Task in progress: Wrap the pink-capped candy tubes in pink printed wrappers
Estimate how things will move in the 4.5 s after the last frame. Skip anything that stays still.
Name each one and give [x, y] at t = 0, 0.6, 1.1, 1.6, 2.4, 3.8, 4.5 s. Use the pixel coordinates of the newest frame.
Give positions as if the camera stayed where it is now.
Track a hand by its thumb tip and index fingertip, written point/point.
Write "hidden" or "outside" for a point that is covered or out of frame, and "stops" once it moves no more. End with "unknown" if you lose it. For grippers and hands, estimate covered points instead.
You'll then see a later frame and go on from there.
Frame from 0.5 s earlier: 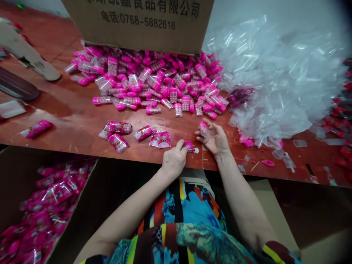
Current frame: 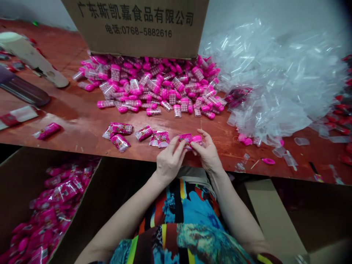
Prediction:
pink-capped candy tube: [196, 140] [193, 148] [197, 153] [190, 153] [190, 153] [179, 144] [121, 140]
pink printed wrapper: [186, 140] [182, 146] [178, 146] [179, 146] [184, 145] [179, 143] [121, 140]
left hand: [184, 150]/[184, 141] [189, 148]/[182, 157] [177, 139]/[173, 146] [186, 142]/[184, 153] [189, 145]/[189, 159] [187, 149]/[186, 160] [120, 130]/[132, 137]
right hand: [190, 142]/[197, 131] [188, 149]/[194, 137] [197, 148]/[194, 142] [190, 151]/[190, 143] [191, 152]/[191, 144] [187, 151]/[186, 142] [165, 142]/[164, 134]

